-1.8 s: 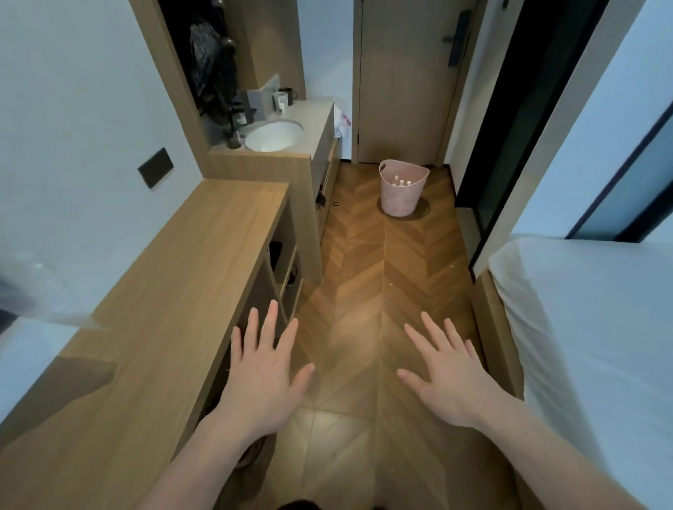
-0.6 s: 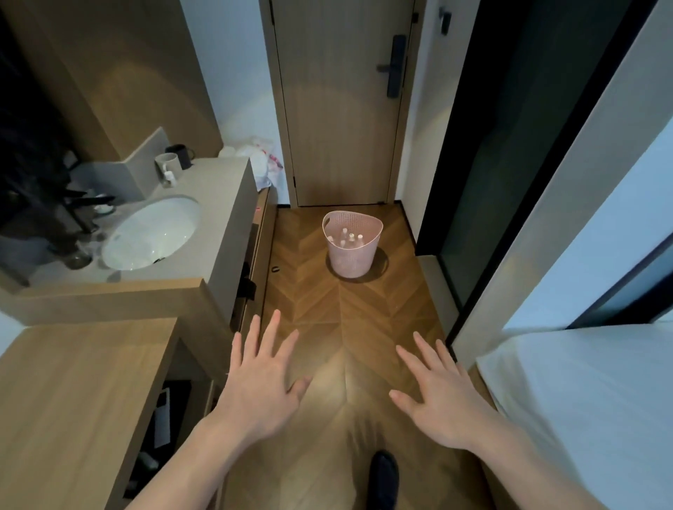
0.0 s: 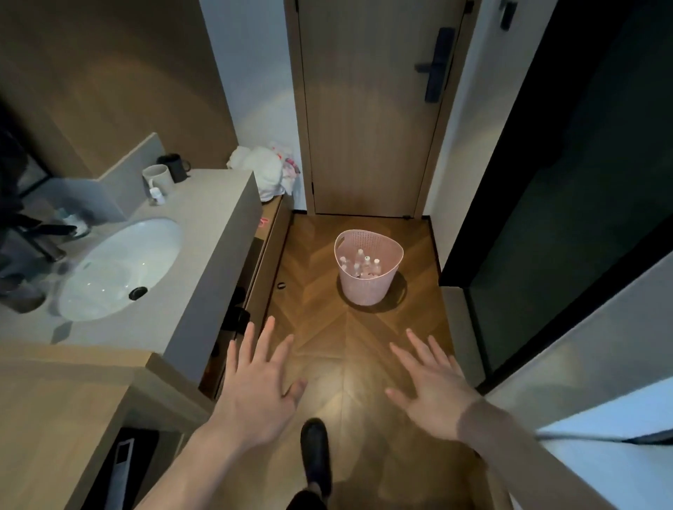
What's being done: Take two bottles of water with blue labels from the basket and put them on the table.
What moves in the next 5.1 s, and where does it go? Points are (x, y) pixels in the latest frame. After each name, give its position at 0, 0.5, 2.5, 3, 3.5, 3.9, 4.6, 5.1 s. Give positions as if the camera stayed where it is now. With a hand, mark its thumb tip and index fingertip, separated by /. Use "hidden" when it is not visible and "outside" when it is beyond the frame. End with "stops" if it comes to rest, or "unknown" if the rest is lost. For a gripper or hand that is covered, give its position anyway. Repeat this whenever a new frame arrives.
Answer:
blue-label water bottle: hidden (356, 275) (356, 275) (355, 260) (355, 243) (338, 200) (310, 216) (286, 316)
blue-label water bottle: hidden hidden (372, 261) (372, 273) (370, 232) (358, 180) (323, 179) (280, 249)
left hand: (309, 369)/(293, 324) (321, 251)/(314, 231) unknown
right hand: (385, 383)/(391, 336) (378, 260)/(388, 239) (373, 260)/(375, 261) (375, 269)/(378, 269) (373, 231)/(375, 232) (358, 177)/(357, 176) (317, 179)/(313, 176) (264, 238)/(262, 240)

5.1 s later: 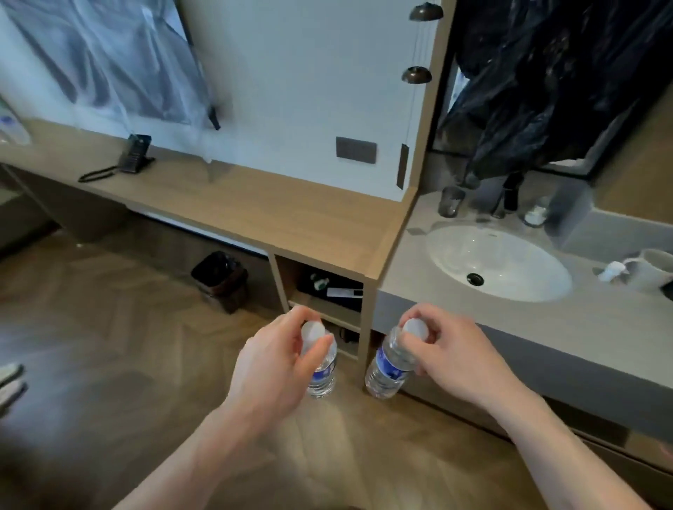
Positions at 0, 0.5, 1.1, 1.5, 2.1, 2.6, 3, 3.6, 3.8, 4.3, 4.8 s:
blue-label water bottle: (320, 364) (178, 282) (107, 210) (40, 191) outside outside outside outside outside outside outside
blue-label water bottle: (393, 362) (259, 281) (177, 206) (114, 195) (69, 176) (33, 150) (6, 142) outside outside outside (19, 122)
left hand: (328, 334)/(319, 331) (177, 253)/(168, 254) (93, 192)/(83, 193) (30, 176)/(22, 178) outside outside outside outside outside outside outside
right hand: (401, 336)/(402, 336) (241, 253)/(243, 251) (157, 180)/(158, 179) (87, 166)/(90, 166) (38, 146)/(40, 146) (2, 127)/(2, 124) outside outside outside outside outside

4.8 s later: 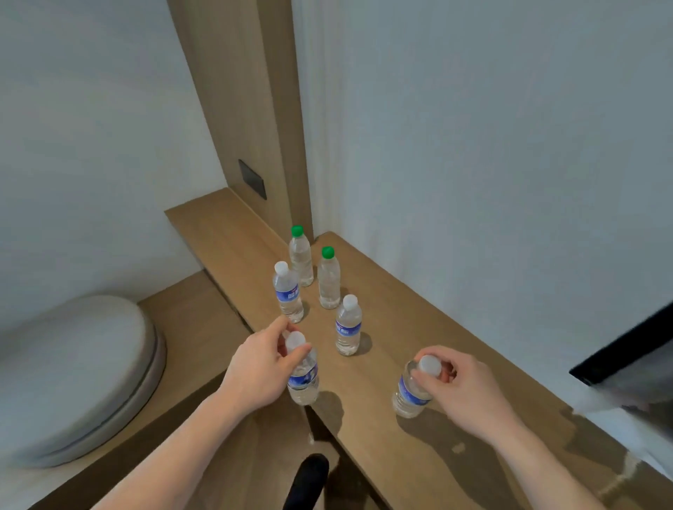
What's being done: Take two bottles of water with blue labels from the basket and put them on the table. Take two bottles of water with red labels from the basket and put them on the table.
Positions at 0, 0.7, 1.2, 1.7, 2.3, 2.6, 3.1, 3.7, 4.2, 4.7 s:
blue-label water bottle: (302, 372) (305, 297) (299, 283) (295, 295) hidden hidden hidden hidden hidden hidden
blue-label water bottle: (415, 389) (392, 336) (391, 333) (391, 333) (391, 333) hidden hidden hidden hidden hidden
left hand: (310, 341)/(299, 335) (316, 290)/(311, 284) (308, 283)/(316, 259) (378, 377)/(406, 344) outside unknown
right hand: (415, 370)/(415, 366) (384, 303)/(389, 299) (382, 312)/(405, 297) (439, 427)/(499, 410) unknown

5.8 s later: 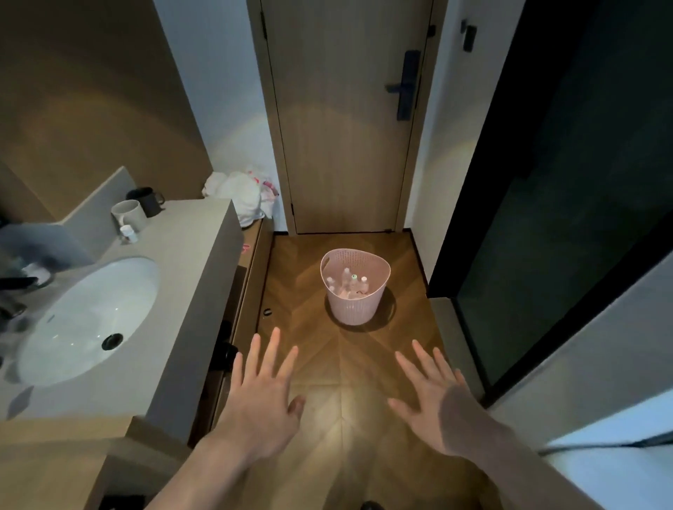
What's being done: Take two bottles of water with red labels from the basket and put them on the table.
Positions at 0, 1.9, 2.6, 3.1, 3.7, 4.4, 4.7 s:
red-label water bottle: hidden (350, 223) (358, 302) (357, 297) (334, 245) (314, 225) (316, 249)
red-label water bottle: (364, 286) (364, 286) (365, 288) (366, 288) (351, 242) (325, 228) (310, 248)
left hand: (304, 385)/(296, 335) (344, 230)/(340, 231) (350, 304)/(345, 301) (353, 295)/(351, 300) (332, 248)/(328, 251) (315, 221)/(302, 226) (314, 254)/(310, 249)
right hand: (386, 392)/(397, 344) (368, 229)/(366, 227) (363, 283)/(359, 279) (364, 283)/(363, 278) (347, 230)/(348, 230) (324, 215)/(321, 213) (312, 235)/(308, 232)

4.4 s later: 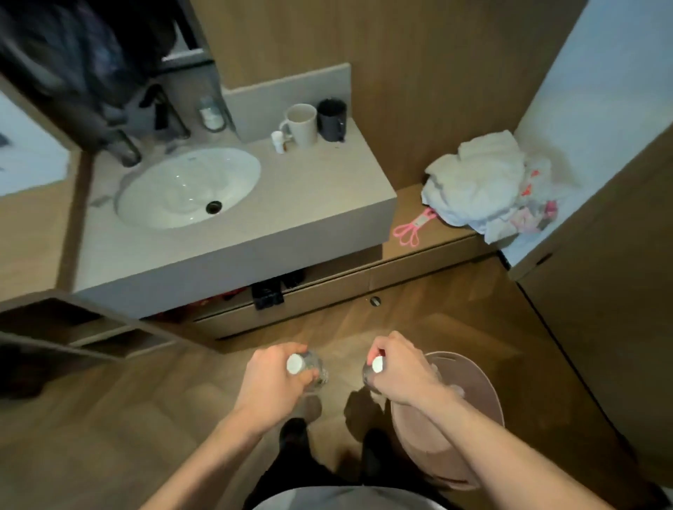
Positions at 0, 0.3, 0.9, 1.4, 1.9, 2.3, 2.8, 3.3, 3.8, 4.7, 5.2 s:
red-label water bottle: (308, 370) (165, 423) outside outside outside outside outside outside outside outside outside
red-label water bottle: (374, 374) (256, 385) outside outside outside outside outside outside outside outside outside
left hand: (317, 369)/(307, 347) (176, 416)/(166, 411) outside outside outside outside outside outside outside outside outside
right hand: (368, 371)/(370, 365) (257, 384)/(252, 376) outside outside outside outside outside outside outside outside outside

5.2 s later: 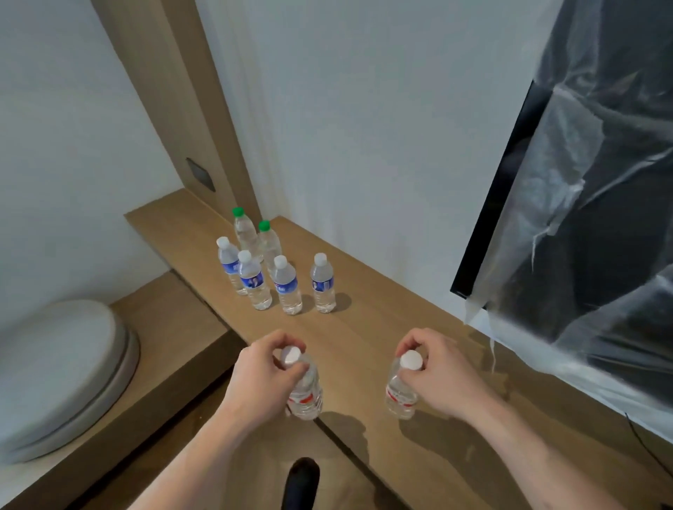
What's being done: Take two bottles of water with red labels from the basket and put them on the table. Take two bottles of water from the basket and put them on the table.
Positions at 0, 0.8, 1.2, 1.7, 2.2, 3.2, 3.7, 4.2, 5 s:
red-label water bottle: (302, 386) (290, 289) (287, 277) (289, 285) hidden hidden hidden hidden hidden
red-label water bottle: (404, 387) (336, 305) (335, 301) (335, 301) hidden hidden hidden hidden hidden
left hand: (308, 360)/(306, 348) (300, 296)/(304, 288) (299, 290)/(312, 271) (382, 348)/(413, 307) outside unknown
right hand: (408, 369)/(401, 361) (346, 303)/(341, 292) (338, 303)/(342, 284) (444, 431)/(493, 401) unknown

